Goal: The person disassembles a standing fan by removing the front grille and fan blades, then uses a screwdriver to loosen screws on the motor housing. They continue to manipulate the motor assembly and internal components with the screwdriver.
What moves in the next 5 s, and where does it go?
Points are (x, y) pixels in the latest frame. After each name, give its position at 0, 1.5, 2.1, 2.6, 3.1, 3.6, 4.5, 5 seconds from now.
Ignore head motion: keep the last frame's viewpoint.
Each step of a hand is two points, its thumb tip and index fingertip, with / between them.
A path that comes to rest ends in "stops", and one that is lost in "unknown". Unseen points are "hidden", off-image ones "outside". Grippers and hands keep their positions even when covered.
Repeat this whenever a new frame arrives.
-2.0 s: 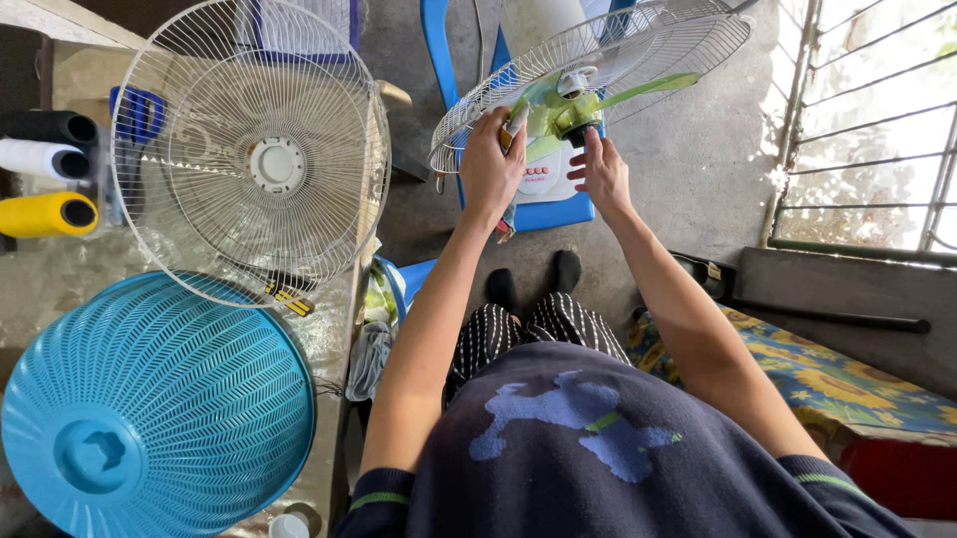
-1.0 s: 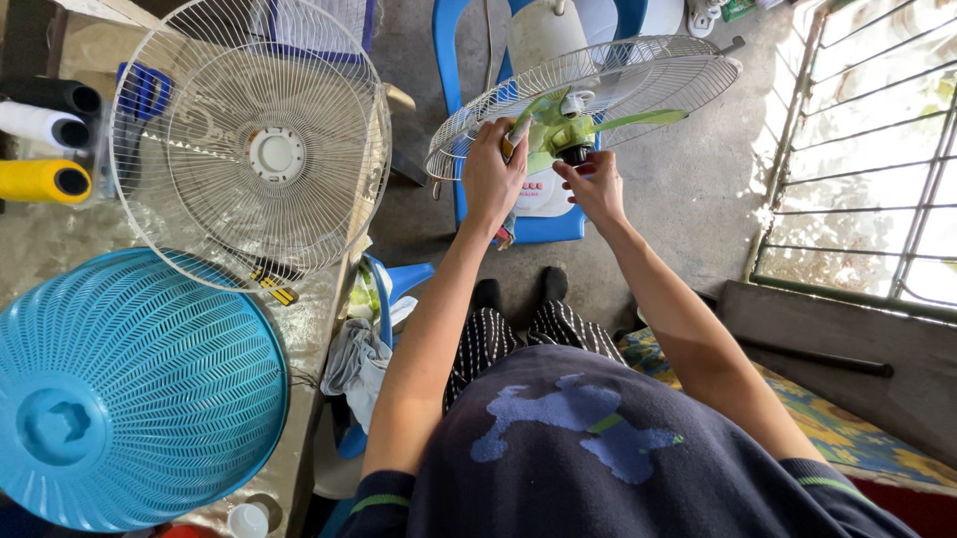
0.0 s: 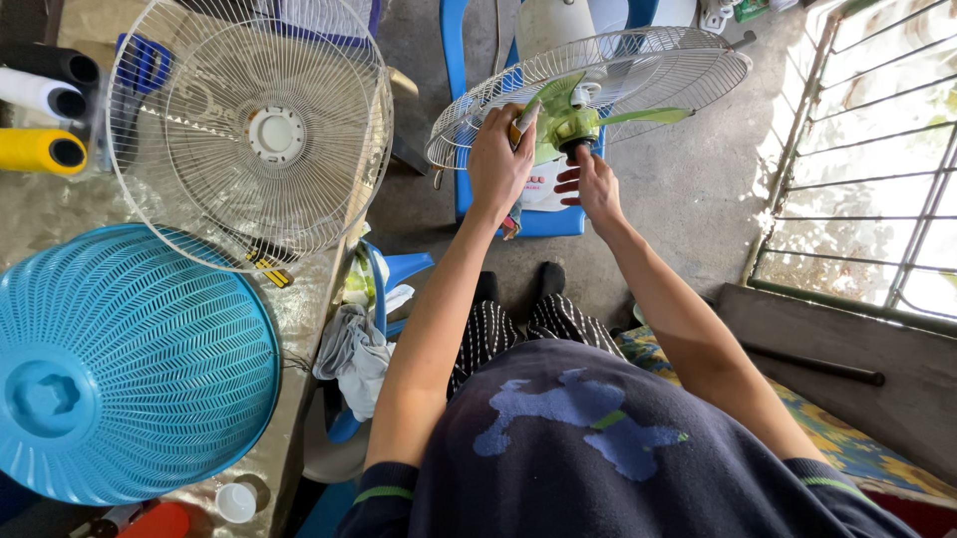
right hand: (581, 148)/(570, 162) (567, 149)/(582, 154) (583, 149)/(572, 160) (574, 154)/(588, 160) (574, 152)/(589, 155) (584, 154)/(576, 166) (584, 150)/(578, 156) (590, 154)/(573, 175)

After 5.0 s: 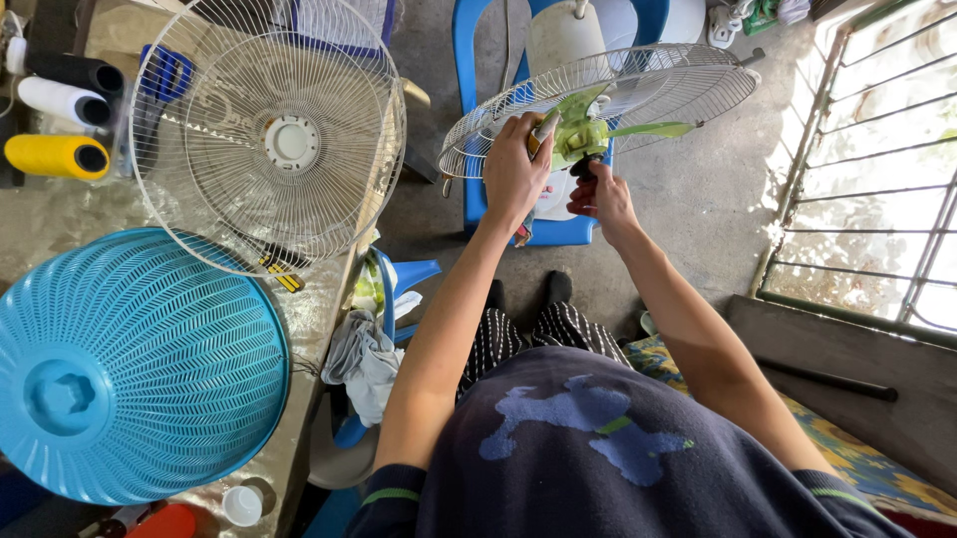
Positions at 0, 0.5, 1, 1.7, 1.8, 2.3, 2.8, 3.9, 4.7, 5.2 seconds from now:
black blade cap: (585, 164) (548, 190) (319, 177) (292, 160) stops
green fan blade: (583, 134) (562, 136) (562, 136) (562, 136) (562, 136) (596, 129) (600, 143) (272, 169) (261, 111) (266, 130)
rear wire fan grille: (603, 108) (603, 108) (603, 108) (603, 108) (603, 108) (632, 92) (629, 90) (587, 91) stops
colorful patterned rag: (523, 230) (488, 271) (296, 326) (393, 291) (452, 180) (451, 153) (454, 155) (16, 412) (236, 337) (292, 294)
left hand: (551, 129)/(544, 125) (516, 175)/(506, 160) (230, 270)/(240, 251) (409, 196)/(398, 188) (465, 189)/(450, 160) (543, 126)/(542, 59) (533, 125)/(547, 63) outside (154, 275)/(159, 253) (219, 216)/(238, 200)
right hand: (596, 163)/(579, 184) (557, 193)/(546, 202) (325, 197)/(328, 166) (519, 208)/(516, 206) (581, 197)/(587, 191) (604, 128)/(616, 139) (603, 142)/(605, 156) (257, 182)/(254, 91) (261, 157)/(251, 84) (252, 168)/(252, 132)

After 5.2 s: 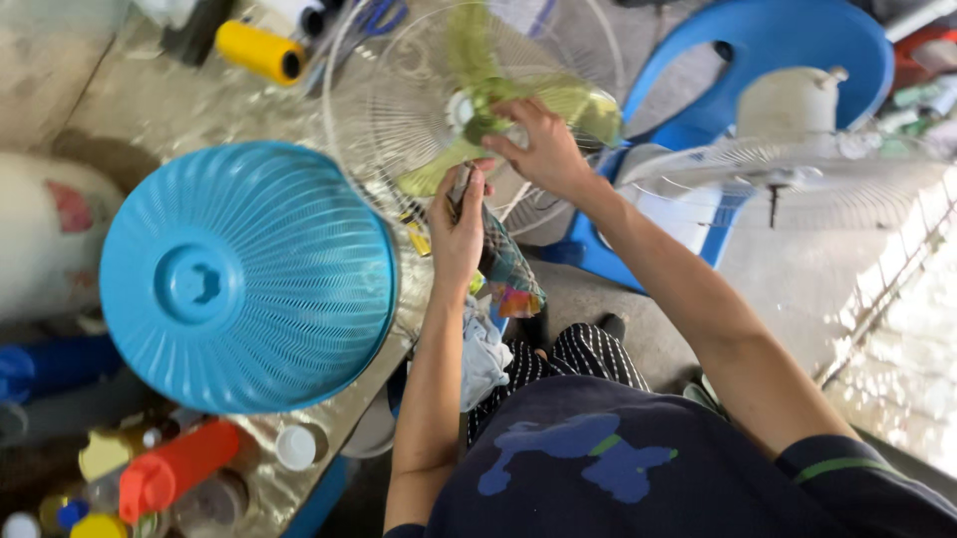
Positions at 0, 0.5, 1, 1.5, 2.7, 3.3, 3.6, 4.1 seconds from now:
green fan blade: (496, 114) (523, 127) stops
white grille lock nut: (776, 176) (776, 176) (772, 185) (767, 182) (762, 190) (773, 193) stops
rear wire fan grille: (781, 178) (781, 178) (819, 181) (808, 181) (814, 188) stops
colorful patterned rag: (505, 265) (688, 269) (687, 179) (685, 174) (692, 178) stops
left hand: (479, 174)/(493, 165) (776, 195)/(773, 161) (804, 177)/(814, 137) (783, 165)/(824, 124) (793, 163)/(822, 132) stops
right hand: (492, 142)/(499, 111) (776, 238)/(768, 229) (757, 185)/(745, 195) (749, 180)/(741, 193) (744, 186)/(735, 198) (774, 189)/(755, 191) (765, 190)/(752, 198) (740, 201)/(778, 197)

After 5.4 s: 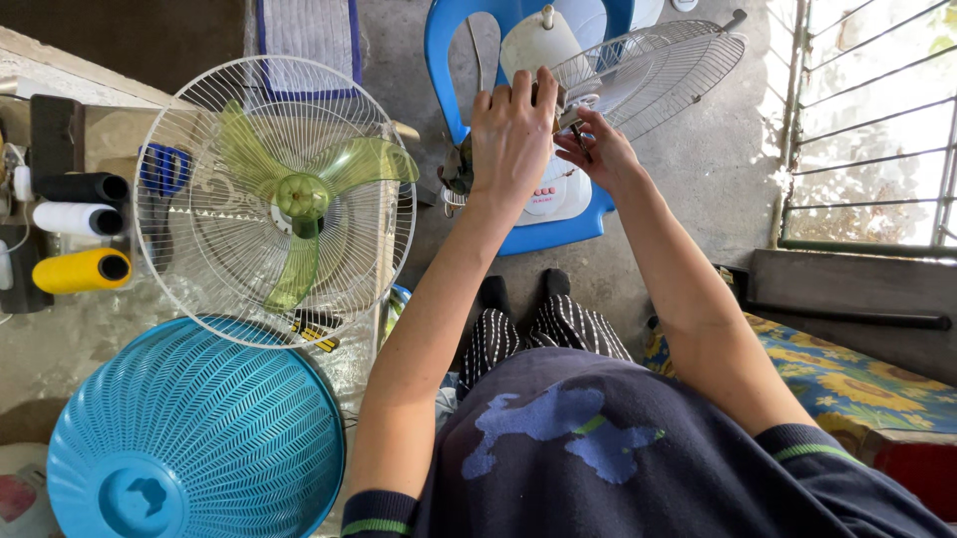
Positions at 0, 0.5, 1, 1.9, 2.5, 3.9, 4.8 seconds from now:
white grille lock nut: (573, 115) (578, 114) (580, 116) (579, 113) (582, 115) (584, 113) (581, 181)
left hand: (538, 109)/(541, 70) (535, 106)/(540, 66) (535, 109)/(541, 56) (538, 106)/(537, 65) (538, 110)/(537, 70) (545, 106)/(540, 69) (557, 124)/(535, 62)
right hand: (586, 113)/(575, 125) (565, 128)/(597, 113) (565, 127)/(582, 124) (560, 129)/(596, 109) (569, 123)/(593, 115) (582, 113)/(572, 125) (597, 164)/(596, 166)

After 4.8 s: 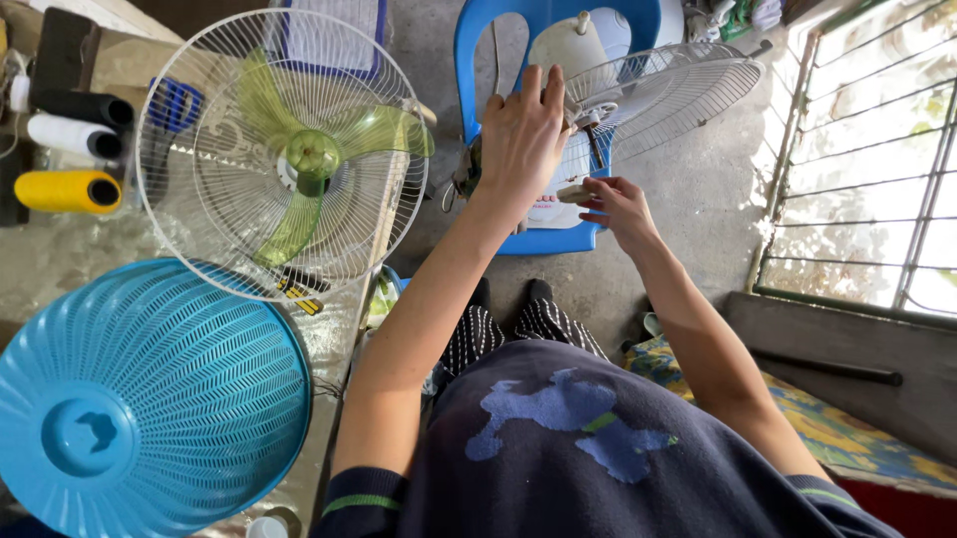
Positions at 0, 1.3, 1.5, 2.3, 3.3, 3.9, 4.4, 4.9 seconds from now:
white grille lock nut: (576, 193) (344, 184) stops
rear wire fan grille: (610, 114) (594, 141) (617, 129) (619, 161) (298, 132) (305, 137) (273, 111) (286, 134)
colorful patterned rag: (468, 172) (409, 283) (473, 268) (492, 252) (292, 334) (308, 314) (323, 290) (289, 319)
left hand: (565, 130)/(552, 67) (395, 205)/(383, 189) (497, 192)/(466, 150) (490, 168)/(488, 149) (227, 273)/(238, 258) (232, 259)/(242, 257) (253, 251)/(248, 248) (205, 270)/(177, 275)
right hand: (593, 179)/(591, 181) (428, 192)/(421, 134) (606, 139)/(617, 48) (719, 71)/(703, 62) outside/(445, 20) (411, 35)/(424, 68) (411, 42)/(408, 25) (379, 30)/outside

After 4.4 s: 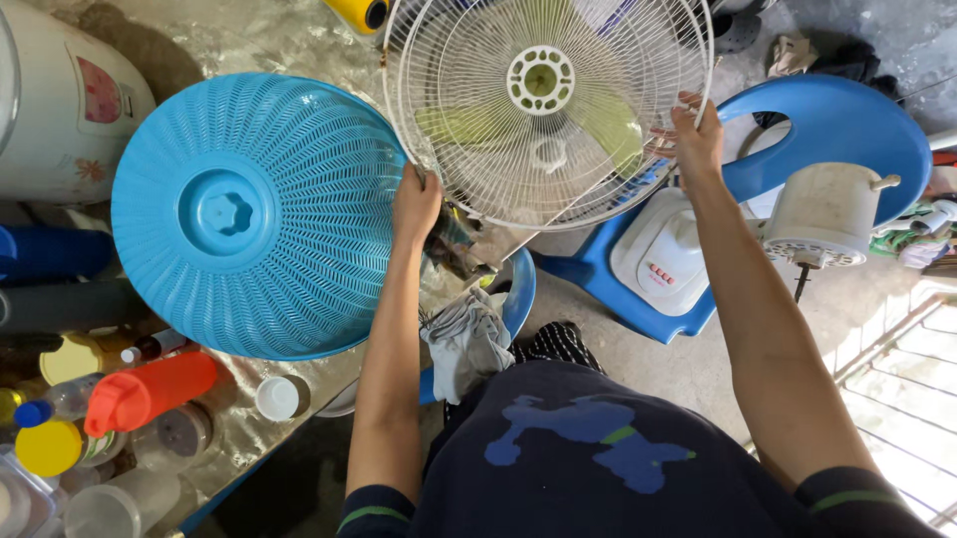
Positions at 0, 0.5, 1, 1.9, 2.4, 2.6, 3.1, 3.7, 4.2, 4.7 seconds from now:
rear wire fan grille: (540, 81) (531, 104) stops
colorful patterned rag: (453, 239) (433, 247) (397, 273) (513, 302) (664, 364) (669, 379) (685, 361) (718, 384) (694, 302) (692, 297)
black-handled screwdriver: (458, 219) (458, 219) (450, 226) (542, 287) (750, 362) (804, 385) (812, 369) (756, 335) (847, 270) (843, 251)
white fan motor and base: (740, 235) (740, 235) (740, 235) (740, 235) (740, 235) (740, 235) (740, 235) (740, 235) (733, 243) (743, 255)
left hand: (431, 170)/(422, 163) (409, 161)/(379, 147) (361, 199)/(377, 190) (518, 207)/(535, 199) (715, 296)/(719, 302) (728, 326)/(726, 327) (732, 297)/(724, 305) (765, 327)/(770, 338) (760, 236)/(736, 209) (769, 220)/(748, 215)
right hand: (677, 111)/(681, 97) (699, 93)/(722, 54) (458, 260)/(433, 234) (559, 306)/(550, 281) (748, 380)/(748, 363) (804, 405)/(800, 388) (816, 386)/(803, 371) (765, 357)/(776, 338) (849, 271)/(853, 253) (848, 249)/(853, 230)

